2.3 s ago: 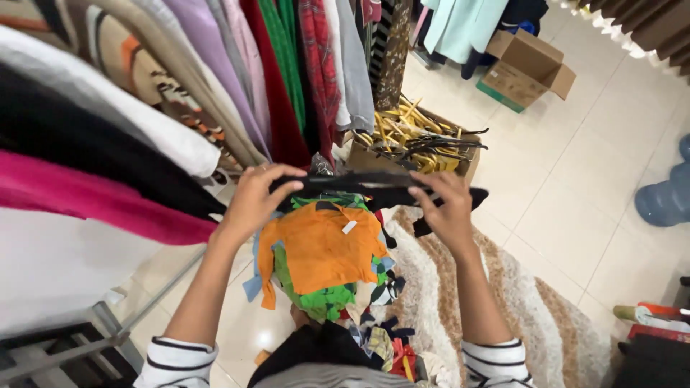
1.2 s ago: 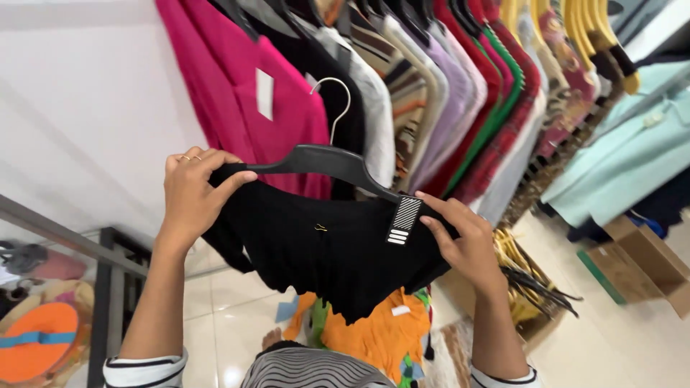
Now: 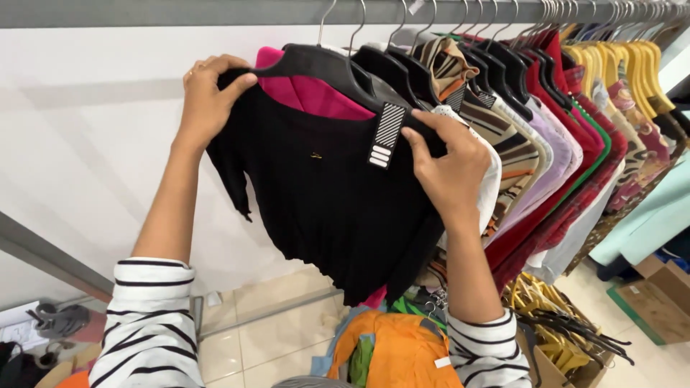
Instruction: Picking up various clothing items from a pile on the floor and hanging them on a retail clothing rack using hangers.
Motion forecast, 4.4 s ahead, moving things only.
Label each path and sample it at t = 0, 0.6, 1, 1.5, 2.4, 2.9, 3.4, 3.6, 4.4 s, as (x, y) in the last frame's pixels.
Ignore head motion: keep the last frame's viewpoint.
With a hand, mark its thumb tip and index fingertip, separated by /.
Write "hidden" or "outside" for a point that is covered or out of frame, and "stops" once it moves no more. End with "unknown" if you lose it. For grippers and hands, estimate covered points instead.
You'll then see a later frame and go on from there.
black top on hanger: (323, 189) (317, 185) (321, 182) (318, 182) (295, 183) (335, 255) stops
orange cardigan on hanger: (401, 347) (401, 347) (401, 347) (401, 347) (401, 347) (401, 347) (401, 347) (401, 347) (421, 369)
left hand: (256, 75)/(251, 70) (263, 101)/(248, 72) (219, 92)/(207, 82) (234, 220)/(228, 223) (315, 243)/(317, 239) (366, 316)/(368, 314) (410, 347)/(411, 345) (411, 343)/(412, 341) (412, 332)/(410, 321)
right hand: (405, 126)/(416, 114) (405, 150)/(419, 132) (404, 224)/(411, 222) (384, 292)/(398, 292) (386, 345)/(395, 343) outside outside (482, 387)/(479, 382) (463, 368)/(461, 359)

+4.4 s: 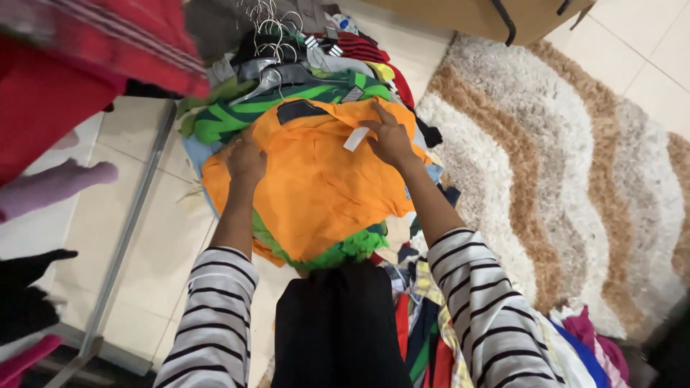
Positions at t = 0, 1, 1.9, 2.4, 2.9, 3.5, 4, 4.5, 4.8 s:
orange cardigan on hanger: (318, 178) (326, 220) hidden hidden hidden hidden hidden hidden hidden
left hand: (264, 149)/(249, 132) (232, 239)/(222, 222) unknown
right hand: (368, 139)/(359, 125) (423, 180)/(452, 167) unknown

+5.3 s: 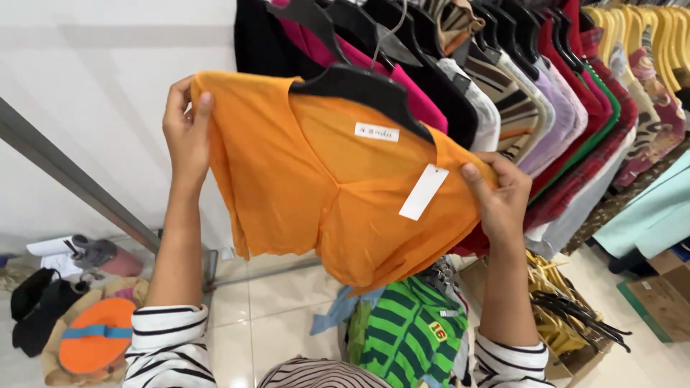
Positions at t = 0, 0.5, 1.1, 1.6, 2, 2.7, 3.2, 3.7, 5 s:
orange cardigan on hanger: (336, 189) (309, 142) (310, 144) (306, 132) (355, 139) (417, 139) (404, 135) (391, 155) (313, 248)
left hand: (204, 91)/(200, 76) (151, 16)/(152, 13) (170, 38)/(170, 31) (188, 29)/(175, 7) (277, 42)/(281, 16) (405, 29)/(408, 9) (442, 96)/(444, 75) (429, 137)/(433, 107) (405, 293)/(410, 292)
right hand: (460, 158)/(461, 157) (389, 92)/(390, 98) (351, 88)/(359, 78) (361, 82)/(346, 65) (429, 81)/(419, 66) (527, 78)/(521, 64) (514, 135)/(512, 119) (477, 217)/(470, 210) (474, 339)/(469, 335)

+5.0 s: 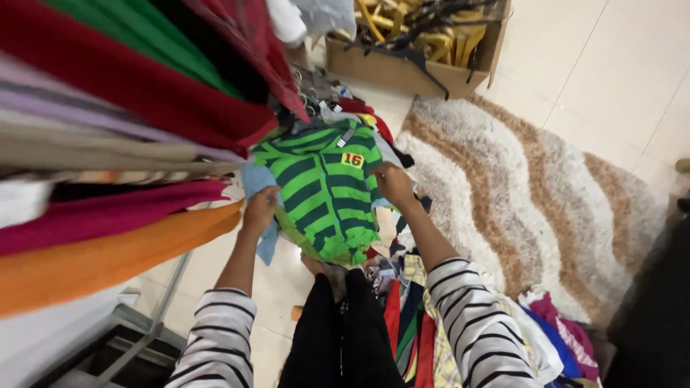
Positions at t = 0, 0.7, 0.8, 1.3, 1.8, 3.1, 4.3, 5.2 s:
green striped cardigan on hanger: (326, 194) (325, 178) (328, 179) (333, 189) (345, 199) (372, 354) outside outside
left hand: (276, 198)/(281, 187) (286, 146)/(288, 140) (288, 144)/(282, 142) (286, 158)/(286, 156) (298, 180)/(297, 186) outside unknown
right hand: (375, 174)/(368, 174) (347, 138)/(342, 128) (348, 136)/(343, 126) (351, 144)/(349, 135) (404, 160)/(406, 157) (619, 215)/(654, 192) unknown

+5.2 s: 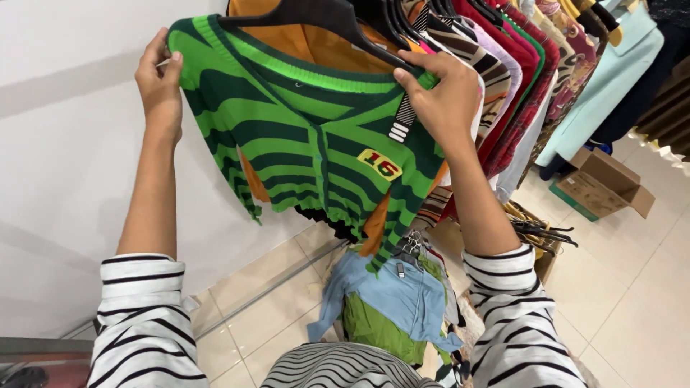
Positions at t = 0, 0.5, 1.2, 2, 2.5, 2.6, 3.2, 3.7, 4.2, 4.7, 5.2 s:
green striped cardigan on hanger: (318, 135) (314, 139) (319, 145) (315, 178) stops
light blue top on hanger: (390, 293) (390, 293) (390, 293) (390, 293) (390, 293) (390, 293) (390, 293) (396, 291) (394, 294) (422, 295) (482, 274)
olive green and cream tops on hangers: (377, 329) (377, 329) (377, 329) (377, 329) (377, 329) (377, 329) (377, 329) (377, 329) (381, 336) (404, 327) (440, 302)
left hand: (176, 54)/(163, 30) (250, 111)/(250, 93) (353, 162)/(346, 149) (386, 247)/(386, 246) (407, 276)/(408, 278) (405, 275)/(405, 277) (388, 265)/(385, 264) (385, 263)/(385, 250) (380, 267)/(384, 256) (420, 273)/(406, 271) (474, 251)/(455, 257)
right hand: (397, 69)/(403, 54) (398, 119)/(413, 107) (398, 198)/(404, 197) (424, 292)/(423, 285) (468, 308)/(464, 299) (466, 305)/(460, 297) (447, 289)/(443, 284) (421, 279)/(422, 268) (419, 283)/(422, 277) (449, 290)/(453, 284) (517, 276)/(521, 265)

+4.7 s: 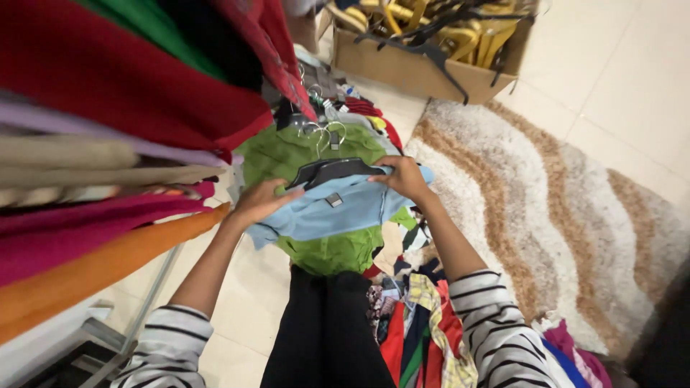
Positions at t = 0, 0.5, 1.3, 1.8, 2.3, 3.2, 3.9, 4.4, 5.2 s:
light blue top on hanger: (329, 210) (357, 256) hidden hidden hidden hidden hidden hidden hidden
olive green and cream tops on hangers: (329, 248) (319, 270) outside outside outside outside outside outside outside
left hand: (301, 192)/(288, 186) (286, 252)/(285, 228) unknown
right hand: (368, 180)/(371, 167) (452, 210)/(457, 173) unknown

